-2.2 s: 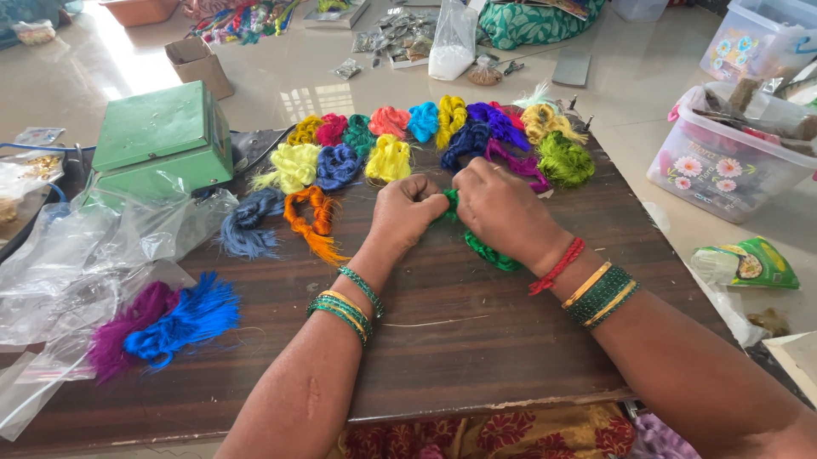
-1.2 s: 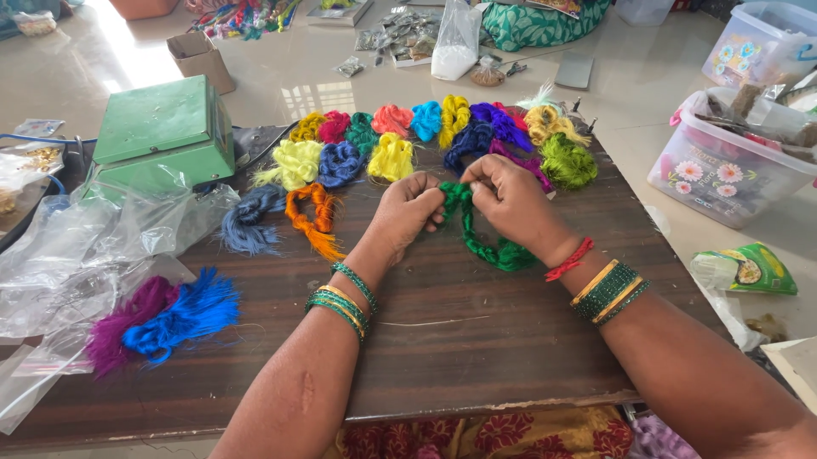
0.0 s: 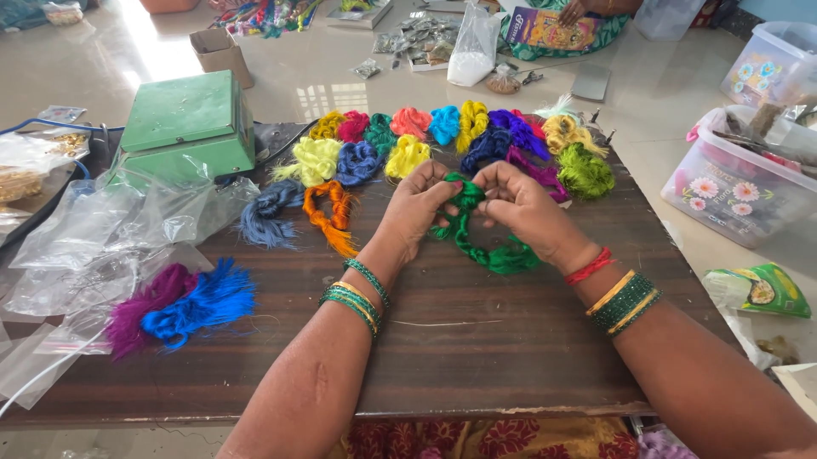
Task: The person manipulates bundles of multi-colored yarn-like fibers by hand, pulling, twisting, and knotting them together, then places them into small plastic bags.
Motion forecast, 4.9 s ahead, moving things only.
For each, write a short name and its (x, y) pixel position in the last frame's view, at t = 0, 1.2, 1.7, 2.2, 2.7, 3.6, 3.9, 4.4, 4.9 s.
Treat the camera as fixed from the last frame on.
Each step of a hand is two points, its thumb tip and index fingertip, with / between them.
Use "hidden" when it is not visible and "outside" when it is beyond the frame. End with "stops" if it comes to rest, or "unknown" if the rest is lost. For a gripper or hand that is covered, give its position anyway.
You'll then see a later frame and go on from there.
green fiber bundle: (467, 229) (466, 179) (476, 209) (677, 124) (489, 230) (487, 206) (490, 178) (485, 212) (496, 221)
left hand: (456, 184)/(453, 183) (434, 158)/(432, 161) (443, 162)/(441, 175) (432, 168)/(414, 143) (493, 217)/(487, 192) (463, 201)/(453, 202) (435, 179)/(429, 185) (461, 197)/(452, 203) (443, 191)/(434, 196)
right hand: (483, 204)/(474, 191) (548, 146)/(537, 149) (487, 181)/(483, 178) (709, 107)/(776, 33) (489, 206)/(501, 198) (470, 226)/(453, 165) (625, 186)/(594, 187) (472, 226)/(462, 162) (680, 155)/(682, 121)

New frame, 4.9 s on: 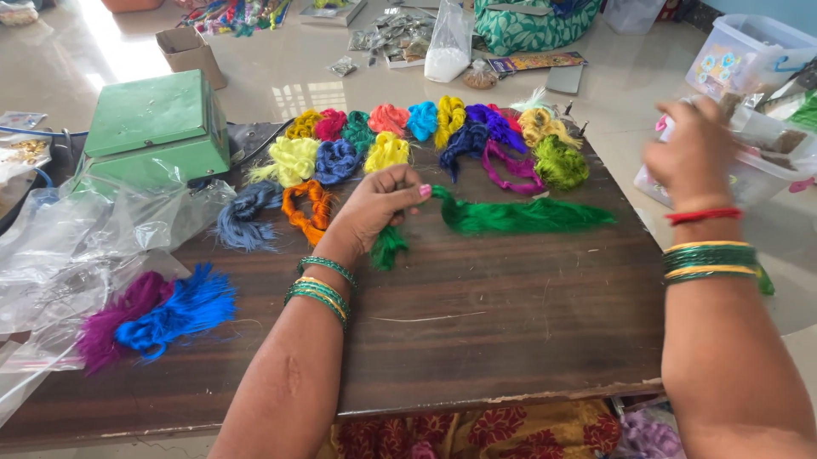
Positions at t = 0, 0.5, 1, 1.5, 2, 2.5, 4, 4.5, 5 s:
green fiber bundle: (479, 215) (474, 215) (475, 228) (460, 175) (468, 219) (470, 184) (471, 215) (464, 190) (471, 209)
left hand: (426, 187)/(417, 193) (432, 207)/(427, 209) (444, 210)/(438, 212) (408, 174)/(404, 176) (441, 197)/(436, 200) (418, 182)/(410, 184) (451, 205)/(439, 200) (444, 205)/(426, 207) (456, 214)/(445, 214)
right hand: (653, 144)/(653, 112) (528, 206)/(498, 197) (496, 175)/(487, 142) (541, 194)/(524, 202) (469, 206)/(447, 178) (603, 178)/(585, 171) (545, 155)/(531, 129) (565, 172)/(532, 164) (465, 208)/(448, 174)

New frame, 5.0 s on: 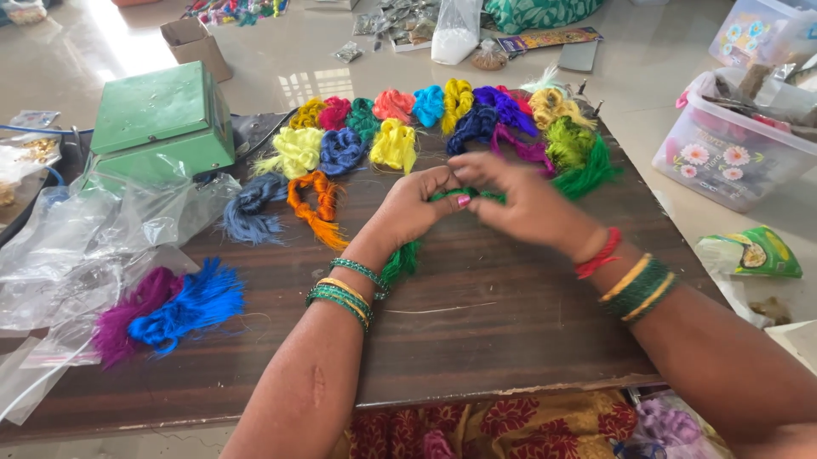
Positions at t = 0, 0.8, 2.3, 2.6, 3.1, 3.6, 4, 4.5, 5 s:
green fiber bundle: (483, 196) (486, 206) (488, 210) (469, 197) (496, 195) (469, 202) (499, 204) (480, 205) (480, 207)
left hand: (467, 201)/(455, 201) (463, 208)/(457, 198) (456, 206)/(451, 196) (463, 209)/(454, 203) (455, 201)/(441, 198) (461, 209)/(451, 206) (453, 209)/(443, 202) (465, 219)/(466, 204) (454, 200)/(445, 197)
right hand: (476, 195)/(458, 160) (523, 153)/(507, 126) (674, 154)/(656, 121) (466, 214)/(453, 162) (642, 162)/(618, 149) (471, 215)/(449, 182) (626, 177)/(621, 143) (494, 206)/(471, 185) (553, 134)/(551, 110)

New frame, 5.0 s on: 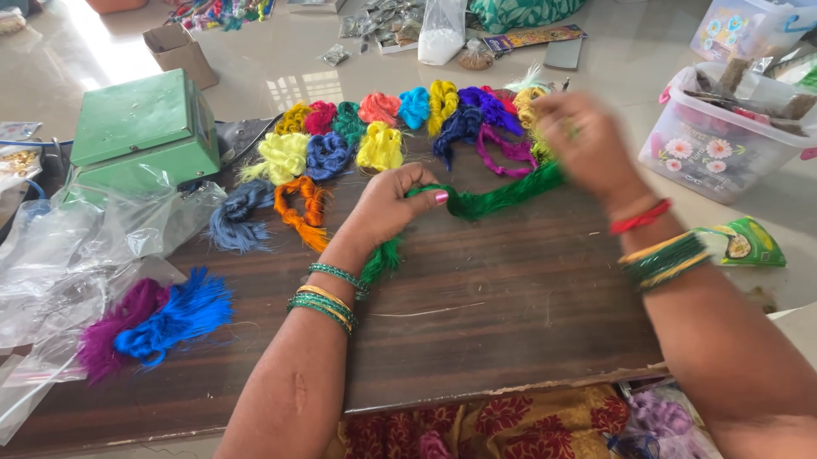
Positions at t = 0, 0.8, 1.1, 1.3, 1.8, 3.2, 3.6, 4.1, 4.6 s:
green fiber bundle: (470, 205) (477, 214) (469, 218) (473, 202) (485, 239) (478, 221) (475, 250) (483, 231) (473, 240)
left hand: (444, 199)/(434, 196) (447, 204)/(437, 197) (461, 208)/(454, 198) (458, 208)/(445, 198) (439, 236)/(428, 238) (443, 243)/(437, 240) (446, 243)/(443, 237) (439, 237)/(436, 230) (442, 239)/(443, 228)
right hand: (539, 129)/(536, 106) (583, 124)/(568, 88) (462, 198)/(454, 181) (492, 201)/(484, 181) (596, 122)/(585, 111) (568, 179)/(549, 171) (460, 220)/(441, 190) (620, 144)/(601, 137) (482, 233)/(459, 210)

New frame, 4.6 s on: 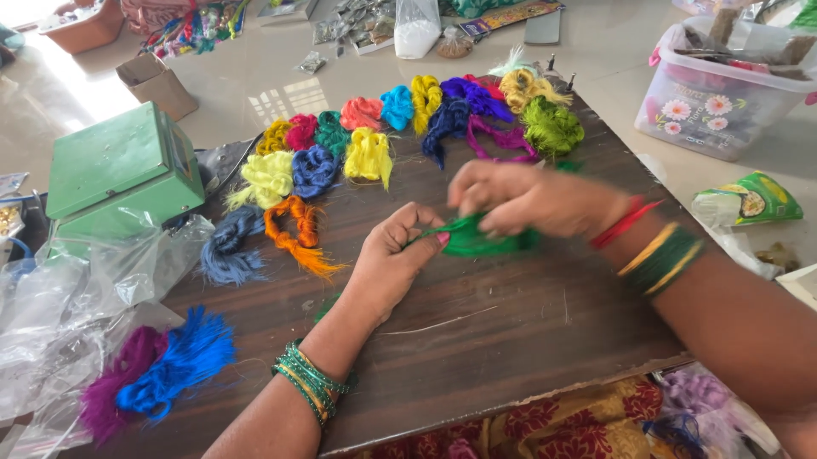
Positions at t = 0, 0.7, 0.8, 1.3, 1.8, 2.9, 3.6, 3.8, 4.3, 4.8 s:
green fiber bundle: (477, 237) (484, 237) (485, 235) (479, 234) (450, 234) (444, 266) (490, 252) (460, 276) (508, 216) (448, 208)
left hand: (445, 240)/(445, 229) (429, 228)/(429, 223) (425, 225)/(424, 218) (427, 232)/(424, 224) (397, 214)/(392, 206) (413, 222)/(407, 222) (441, 245)/(437, 241) (434, 239)/(431, 234) (456, 249)/(451, 244) (382, 202)/(379, 200)
right hand: (485, 230)/(458, 208) (516, 216)/(511, 219) (517, 195)/(510, 203) (501, 199)/(479, 193) (476, 206)/(472, 197) (485, 186)/(471, 118) (566, 133)/(554, 111) (447, 257)/(408, 189) (593, 151)/(564, 156) (514, 195)/(513, 209)

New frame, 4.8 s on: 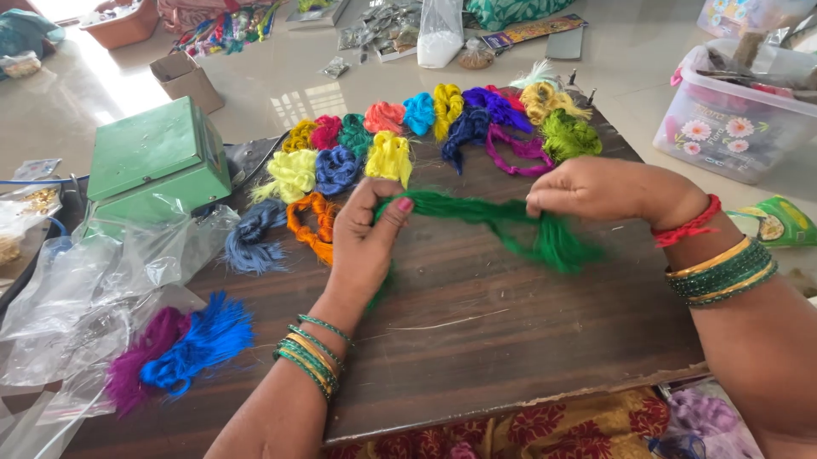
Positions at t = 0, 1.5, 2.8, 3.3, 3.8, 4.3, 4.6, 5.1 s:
green fiber bundle: (470, 212) (467, 254) (509, 227) (471, 236) (496, 229) (479, 221) (512, 225) (473, 237)
left hand: (408, 201)/(404, 200) (456, 239)/(454, 239) (453, 239)/(452, 231) (458, 245)/(444, 238) (441, 245)/(433, 243) (451, 241)/(442, 237) (447, 240)/(436, 236) (456, 249)/(448, 244)
right hand: (535, 203)/(532, 216) (468, 241)/(442, 187) (608, 174)/(589, 181) (462, 258)/(423, 219) (644, 136)/(625, 108) (518, 215)/(472, 205) (681, 140)/(655, 112) (481, 253)/(441, 224)

